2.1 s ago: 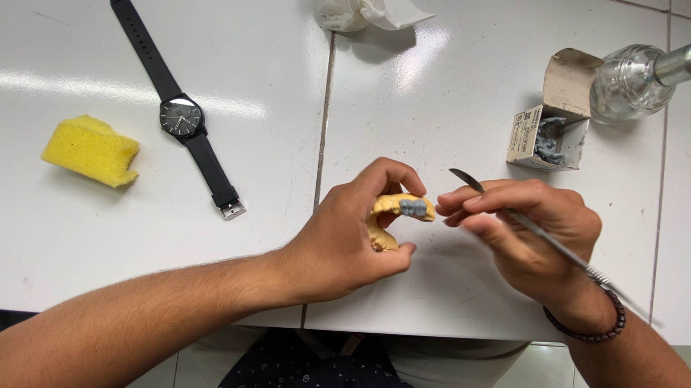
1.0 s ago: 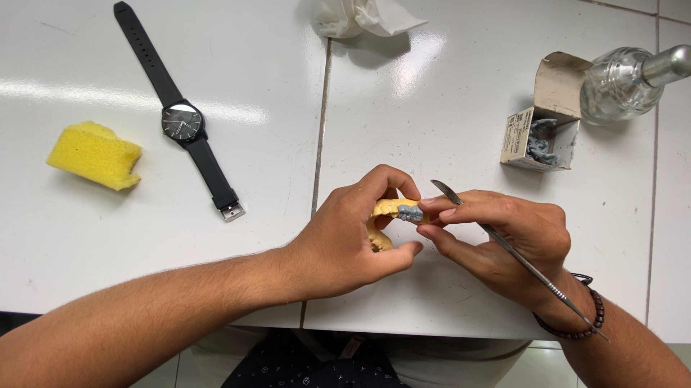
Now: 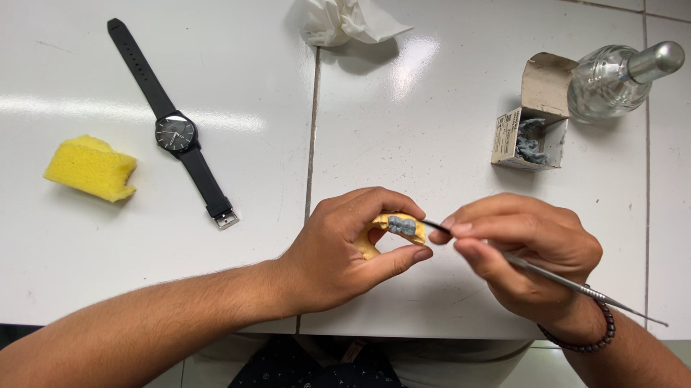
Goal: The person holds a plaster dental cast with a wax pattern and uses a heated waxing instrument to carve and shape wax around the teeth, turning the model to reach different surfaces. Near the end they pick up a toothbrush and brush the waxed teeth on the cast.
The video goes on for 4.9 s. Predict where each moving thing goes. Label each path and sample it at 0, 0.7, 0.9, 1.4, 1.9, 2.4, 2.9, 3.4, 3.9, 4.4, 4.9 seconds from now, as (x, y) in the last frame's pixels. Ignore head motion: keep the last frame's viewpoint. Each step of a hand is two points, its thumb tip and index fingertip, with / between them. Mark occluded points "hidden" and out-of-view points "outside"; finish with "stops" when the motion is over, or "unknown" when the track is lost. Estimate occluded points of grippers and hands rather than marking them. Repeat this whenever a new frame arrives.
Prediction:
yellow plaster dental cast with blue wax: (393, 225) (395, 217) (395, 218) (393, 217) (390, 217) (384, 210) (383, 201) (396, 156) (389, 161) (394, 172) (399, 176)
metal wax carving instrument: (545, 274) (536, 286) (539, 286) (551, 288) (540, 297) (531, 293) (587, 248) (514, 190) (531, 182) (557, 222) (542, 233)
left hand: (426, 259)/(420, 220) (426, 248)/(420, 214) (426, 248)/(420, 214) (427, 250)/(422, 216) (422, 256)/(418, 224) (417, 248)/(415, 215) (419, 247)/(416, 202) (404, 197)/(418, 113) (403, 209)/(410, 111) (406, 217)/(418, 122) (409, 221)/(425, 123)
right hand: (458, 233)/(460, 227) (436, 237)/(463, 234) (437, 239)/(466, 235) (464, 243)/(487, 240) (483, 214)/(439, 207) (482, 207)/(442, 206) (538, 186)/(489, 165) (454, 148)/(454, 121) (462, 142)/(460, 105) (444, 175)/(466, 170) (440, 170)/(465, 163)

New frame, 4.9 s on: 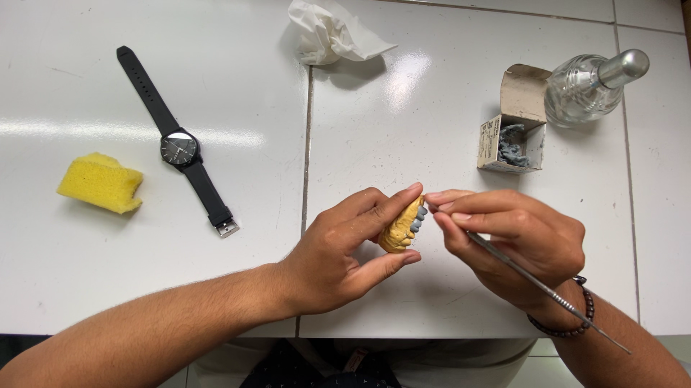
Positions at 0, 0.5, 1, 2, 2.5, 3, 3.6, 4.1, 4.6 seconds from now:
yellow plaster dental cast with blue wax: (404, 225) (397, 208) (380, 202) (372, 235) (370, 235) (378, 236) (363, 221) (365, 226) (373, 263)
metal wax carving instrument: (526, 275) (580, 245) (570, 237) (502, 294) (493, 295) (567, 269) (522, 240) (493, 265) (510, 245)
left hand: (413, 263)/(423, 183) (402, 247)/(413, 175) (385, 219)/(405, 182) (379, 226)/(399, 195) (379, 229)/(399, 197) (405, 257)/(415, 225) (397, 246)/(381, 231) (397, 246)/(384, 231) (385, 314)/(378, 284)
right hand: (438, 219)/(459, 215) (516, 177)/(489, 127) (540, 178)/(463, 175) (408, 246)/(429, 242) (403, 249)/(424, 245) (496, 211)/(491, 197) (479, 197)/(441, 204) (410, 238)/(407, 218) (422, 227)/(427, 213)

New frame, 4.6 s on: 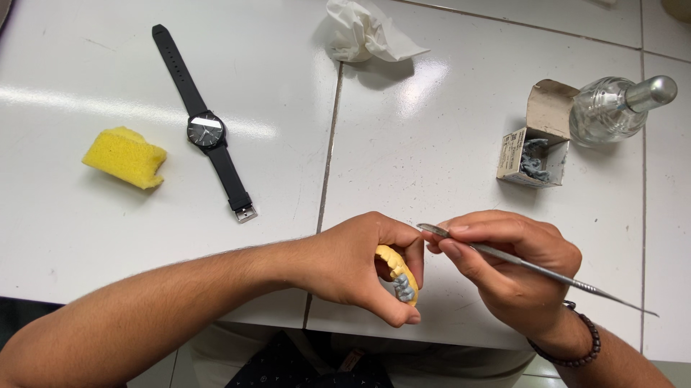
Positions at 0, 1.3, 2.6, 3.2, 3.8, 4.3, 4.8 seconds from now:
yellow plaster dental cast with blue wax: (397, 272) (391, 280) (394, 292) (393, 292) (385, 240) (366, 179) (337, 190)
metal wax carving instrument: (534, 268) (515, 256) (525, 298) (522, 290) (565, 230) (564, 162) (549, 151)
left hand: (407, 322)/(400, 293) (384, 320)/(383, 287) (378, 329)/(381, 295) (379, 327)/(380, 296) (386, 277)/(377, 252) (376, 224)/(364, 178) (359, 228)/(329, 172)
right hand: (448, 242)/(455, 229) (428, 281)/(446, 284) (435, 306)/(449, 309) (431, 299)/(448, 303) (469, 233)/(454, 228) (499, 149)/(450, 145) (500, 128)/(442, 120)

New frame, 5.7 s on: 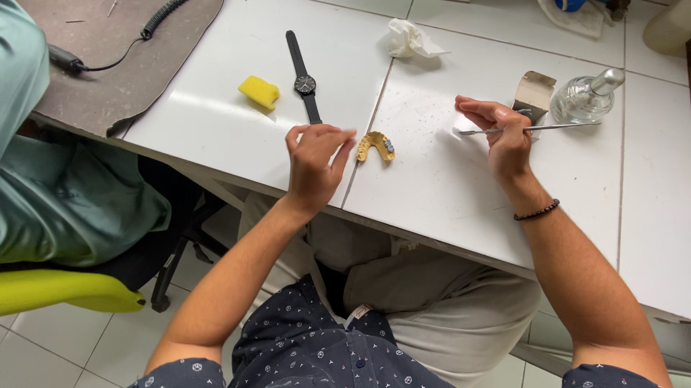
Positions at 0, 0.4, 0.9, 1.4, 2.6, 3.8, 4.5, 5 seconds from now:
yellow plaster dental cast with blue wax: (376, 143) (376, 143) (376, 143) (376, 143) (376, 143) (373, 147) (398, 108) (393, 112)
metal wax carving instrument: (529, 128) (526, 120) (526, 111) (528, 121) hidden (440, 96) stops
purple toothbrush: hidden hidden hidden hidden (182, 84) (506, 70) (448, 128) (443, 137)
left hand: (352, 142)/(353, 133) (341, 143)/(333, 155) (346, 143)/(330, 115) (346, 155)/(336, 123) (216, 119)/(202, 104) (363, 139)/(367, 128) (395, 128)/(396, 100) (390, 132)/(391, 105)
right hand: (500, 110)/(465, 104) (497, 104)/(464, 93) (497, 91)/(461, 81) (500, 95)/(461, 95) (496, 92)/(489, 129) (501, 61)/(481, 63) (422, 123)/(427, 118) (419, 131)/(423, 126)

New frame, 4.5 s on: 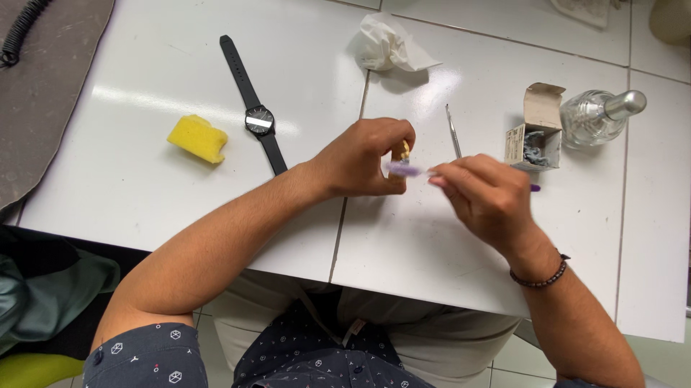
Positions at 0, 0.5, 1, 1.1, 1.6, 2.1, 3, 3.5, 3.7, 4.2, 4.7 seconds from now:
yellow plaster dental cast with blue wax: (402, 153) (397, 158) (394, 157) (392, 154) (397, 165) (397, 159) (372, 121) (375, 127) (376, 128) (396, 172) (397, 189)
metal wax carving instrument: (456, 147) (456, 147) (456, 147) (456, 147) (456, 147) (456, 147) (456, 147) (454, 160) (459, 166) (551, 194) (516, 229)
purple toothbrush: (459, 178) (447, 185) (444, 187) (470, 164) (457, 170) (444, 182) (477, 148) (483, 127) stops
left hand: (401, 176)/(402, 151) (395, 181)/(397, 158) (405, 180)/(397, 150) (393, 167)/(397, 146) (397, 180)/(402, 159) (404, 185)/(399, 158) (403, 139)/(376, 114) (408, 143)/(377, 118) (409, 146)/(378, 121) (425, 193)/(420, 163) (424, 207)/(415, 177)
right hand: (433, 180)/(439, 173) (430, 185)/(434, 179) (431, 194)/(435, 188) (465, 162)/(460, 165) (442, 166)/(448, 161) (438, 186)/(441, 181) (476, 146)/(487, 111) (460, 198)/(477, 182) (472, 195)/(476, 181) (503, 177)/(497, 164) (441, 194)/(455, 191)

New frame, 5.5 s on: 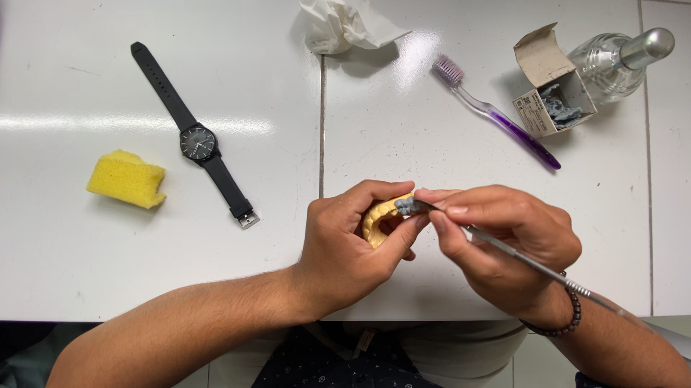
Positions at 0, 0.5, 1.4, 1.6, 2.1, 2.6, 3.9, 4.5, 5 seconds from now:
yellow plaster dental cast with blue wax: (387, 212) (386, 224) (385, 225) (385, 226) (396, 234) (401, 226) (397, 187) (387, 188) (398, 189)
metal wax carving instrument: (534, 266) (522, 279) (523, 280) (525, 284) (586, 225) (594, 217) (502, 129) stops
purple toothbrush: (496, 114) (496, 114) (496, 114) (496, 114) (496, 114) (496, 114) (514, 151) (488, 191) (497, 59)
small open cardboard box of wax: (554, 99) (554, 99) (554, 99) (554, 99) (554, 99) (554, 99) (554, 99) (554, 99) (568, 79)
left hand: (422, 220)/(416, 191) (414, 227)/(402, 206) (414, 229)/(400, 208) (415, 229)/(401, 208) (431, 253)/(420, 218) (437, 247)/(428, 210) (429, 203)/(419, 176) (426, 198)/(415, 174) (433, 207)/(419, 178)
right hand: (437, 210)/(454, 206) (428, 226)/(455, 231) (428, 228)/(452, 233) (429, 230)/(456, 236) (529, 183)/(508, 173) (606, 164)/(498, 185) (494, 155)/(476, 159) (461, 201)/(465, 186) (476, 131)/(490, 104)

